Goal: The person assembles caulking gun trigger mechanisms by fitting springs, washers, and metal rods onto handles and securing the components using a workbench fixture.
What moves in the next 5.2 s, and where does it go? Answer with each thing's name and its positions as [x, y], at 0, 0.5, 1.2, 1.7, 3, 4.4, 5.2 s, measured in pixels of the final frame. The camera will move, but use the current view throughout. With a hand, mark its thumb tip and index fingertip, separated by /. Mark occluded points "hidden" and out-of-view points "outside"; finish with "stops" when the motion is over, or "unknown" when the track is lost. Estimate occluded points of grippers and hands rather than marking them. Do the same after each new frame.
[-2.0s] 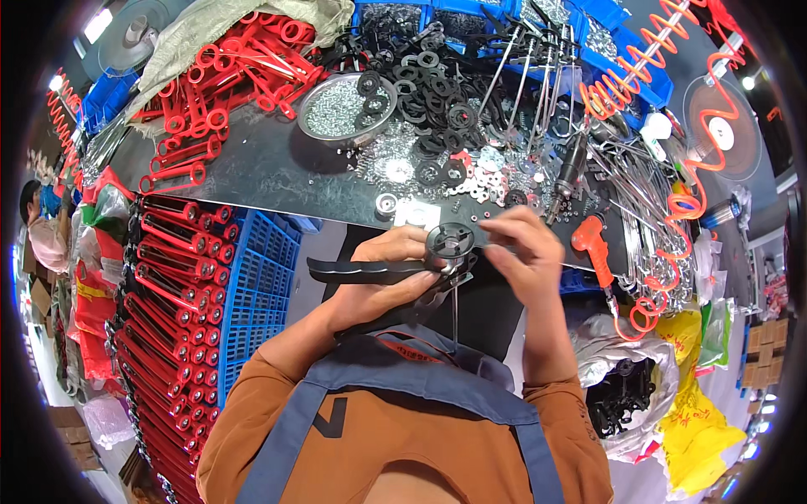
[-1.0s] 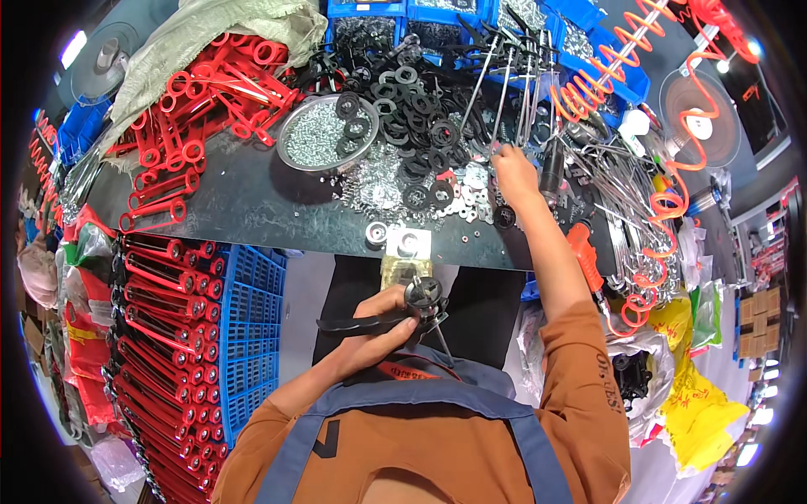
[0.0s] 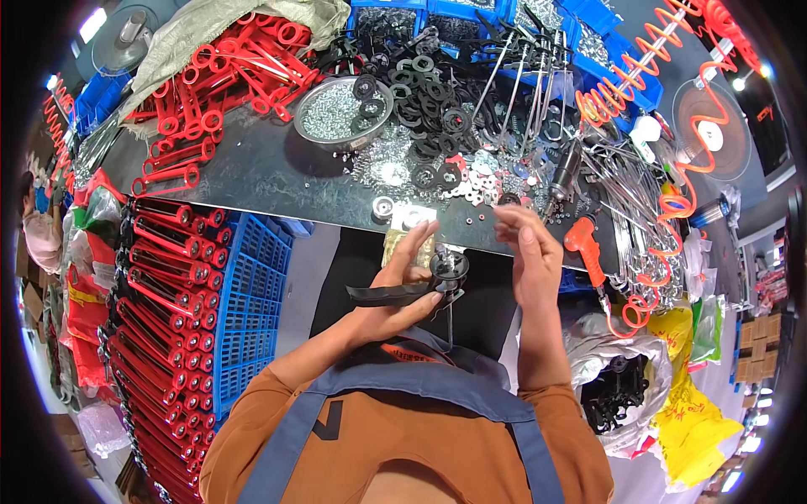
black trigger handle assembly with rod: [425, 286] [431, 286] [531, 48] stops
black trigger handle with round cap: hidden hidden hidden [326, 55] [383, 255] [354, 252] [372, 262]
left hand: [433, 292]/[428, 232] [436, 283]/[462, 249] [321, 196]/[327, 180] [327, 66]/[324, 62] [378, 257]/[374, 219] [355, 239]/[346, 228] [361, 237]/[355, 228]
right hand: [510, 235]/[493, 224] [446, 319]/[440, 312] [535, 103]/[539, 101] [490, 171]/[490, 158] [444, 216]/[449, 210] [512, 195]/[514, 187] [558, 187]/[560, 187]

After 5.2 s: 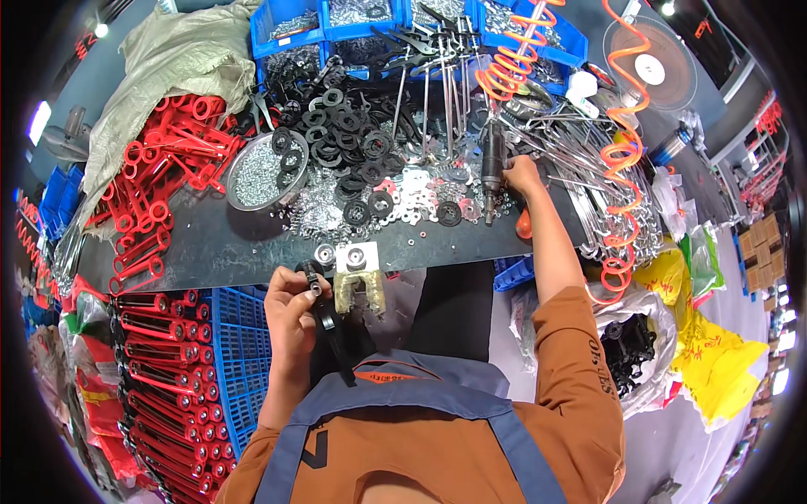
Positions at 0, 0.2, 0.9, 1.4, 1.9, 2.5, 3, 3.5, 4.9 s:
black trigger handle with round cap: [324, 312] [333, 318] [362, 314] [366, 320] [357, 307] [350, 323] [342, 334] [321, 302] [329, 325]
flat metal release plate: hidden hidden [359, 292] [356, 279] [362, 278] [354, 288] [351, 294] [319, 275] hidden
hooked steel rod: hidden hidden hidden hidden [599, 204] [568, 289] [518, 306] [406, 312] [390, 357]
left hand: [307, 293]/[300, 285] [318, 297]/[311, 289] [354, 289]/[346, 281] [363, 308]/[348, 269] [360, 301]/[352, 267] [354, 311]/[348, 279] [351, 314]/[343, 278] [329, 290]/[306, 261] [321, 357]/[328, 305]
right hand: [504, 175]/[507, 174] [501, 177]/[505, 174] [386, 308]/[381, 300] [386, 303]/[381, 287] [611, 210]/[611, 197] [562, 286]/[557, 280] [529, 287]/[515, 283] [455, 346]/[427, 328] [374, 319]/[371, 307]

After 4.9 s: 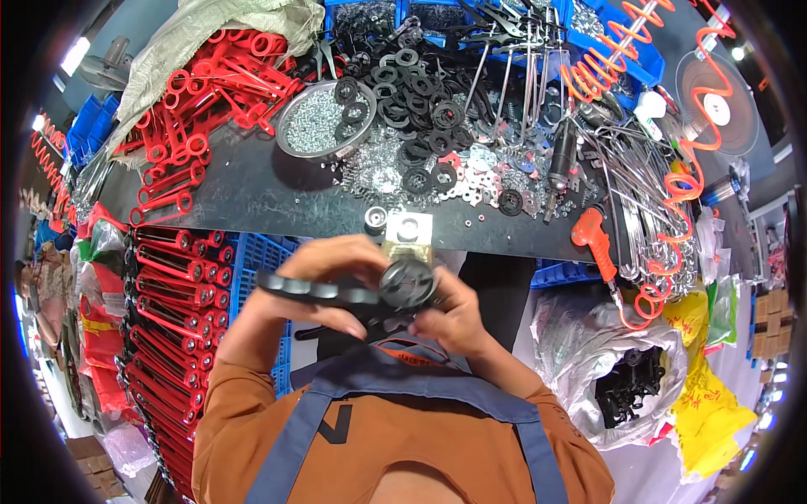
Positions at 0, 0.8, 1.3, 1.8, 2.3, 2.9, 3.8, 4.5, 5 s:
black trigger handle with round cap: [376, 297] [405, 266] [403, 270] [417, 283] [449, 294] [435, 300] [517, 32] stops
hooked steel rod: [435, 343] [451, 322] [452, 320] [455, 324] [471, 337] [464, 330] [524, 77] hidden hidden
black trigger handle assembly with rod: [482, 60] [482, 60] [482, 60] [482, 60] [482, 60] [482, 60] [482, 60] [468, 44] [466, 54]
small metal spring: hidden hidden hidden [584, 188] [497, 226] hidden hidden hidden hidden
left hand: [364, 332]/[382, 277] [425, 270]/[425, 250] [421, 287]/[425, 275] [431, 291]/[430, 289] [460, 302]/[456, 296] [451, 305]/[479, 271] [315, 258]/[327, 235] [319, 270]/[327, 253] [335, 268]/[341, 254]
right hand: [424, 298]/[421, 284] [455, 259]/[454, 258] [437, 270]/[434, 263] [589, 192]/[594, 196] [500, 240]/[503, 202] [473, 296]/[457, 283] [517, 82]/[520, 78] [478, 69]/[482, 68] [404, 42]/[401, 38]

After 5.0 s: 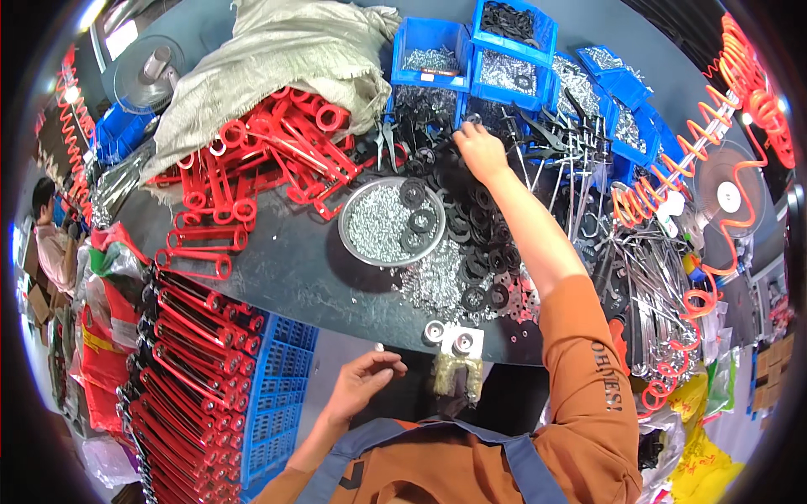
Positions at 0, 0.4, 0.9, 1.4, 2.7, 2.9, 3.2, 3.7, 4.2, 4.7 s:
black trigger handle with round cap: [464, 129] [456, 124] [457, 429] [419, 398] [453, 349] [447, 330] [448, 309] [449, 296] [450, 294] [451, 383]
left hand: [390, 373]/[395, 358] [374, 375]/[379, 360] [474, 440]/[492, 400] [436, 406]/[428, 358] [482, 334]/[479, 324] [484, 318]/[481, 316] [484, 295]/[481, 295] [490, 291]/[485, 289] [492, 289]/[481, 299] [457, 358]/[458, 336]
right hand: [467, 144]/[464, 139] [481, 120]/[482, 117] [498, 426]/[493, 407] [494, 315]/[494, 308] [502, 309]/[501, 312] [498, 328]/[504, 324] [502, 300]/[502, 290] [494, 292]/[492, 291] [508, 278]/[506, 285] [521, 333]/[513, 321]

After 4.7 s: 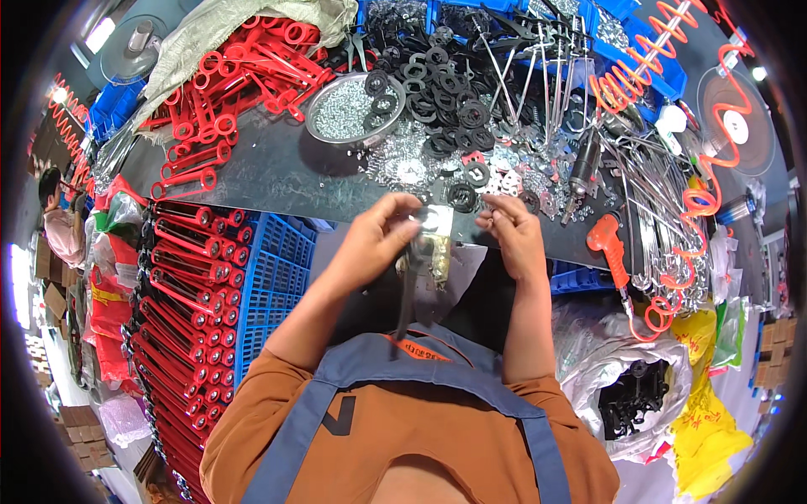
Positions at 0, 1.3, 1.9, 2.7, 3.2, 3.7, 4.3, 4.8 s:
black trigger handle with round cap: [414, 258] [408, 256] [415, 269] [424, 284] [418, 291] [428, 291] [411, 271] [411, 269]
flat metal release plate: hidden hidden hidden [458, 266] [434, 260] [447, 254] [422, 238] [423, 227]
hooked steel rod: hidden hidden hidden hidden hidden hidden [632, 230] [535, 275]
left hand: [414, 225]/[416, 203] [417, 250]/[409, 230] [414, 245]/[409, 231] [427, 248]/[421, 236] [427, 254]/[424, 244] [438, 263]/[442, 242] [419, 263]/[416, 213] [425, 246]/[413, 199]
right hand: [494, 212]/[485, 199] [442, 254]/[445, 236] [591, 172]/[596, 174] [476, 284]/[477, 279] [440, 286]/[442, 278] [447, 291]/[446, 282] [634, 248]/[640, 252] [543, 306]/[547, 274]

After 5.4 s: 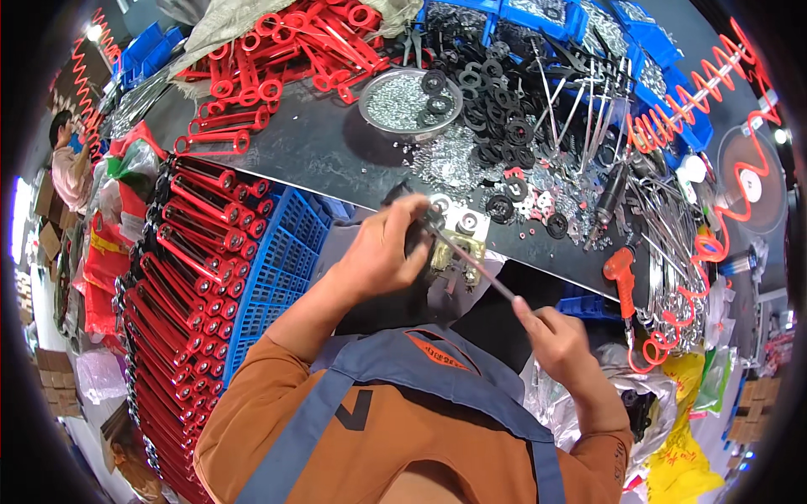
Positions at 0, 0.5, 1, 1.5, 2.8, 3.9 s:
black trigger handle with round cap: [410, 220] [509, 247] [452, 251] [462, 254] [480, 260] [447, 282]
hooked steel rod: [494, 282] [509, 320] [497, 303] [498, 308] [503, 311] [480, 322]
left hand: [418, 234]/[419, 198] [438, 275]/[466, 236] [467, 287]/[483, 253] [487, 276]/[495, 258] [500, 276]/[501, 246] [470, 298]/[465, 291]
right hand: [531, 328]/[519, 301] [495, 257]/[505, 258] [530, 226]/[519, 222] [554, 227]/[557, 221] [507, 267]/[519, 258] [584, 173]/[593, 173]

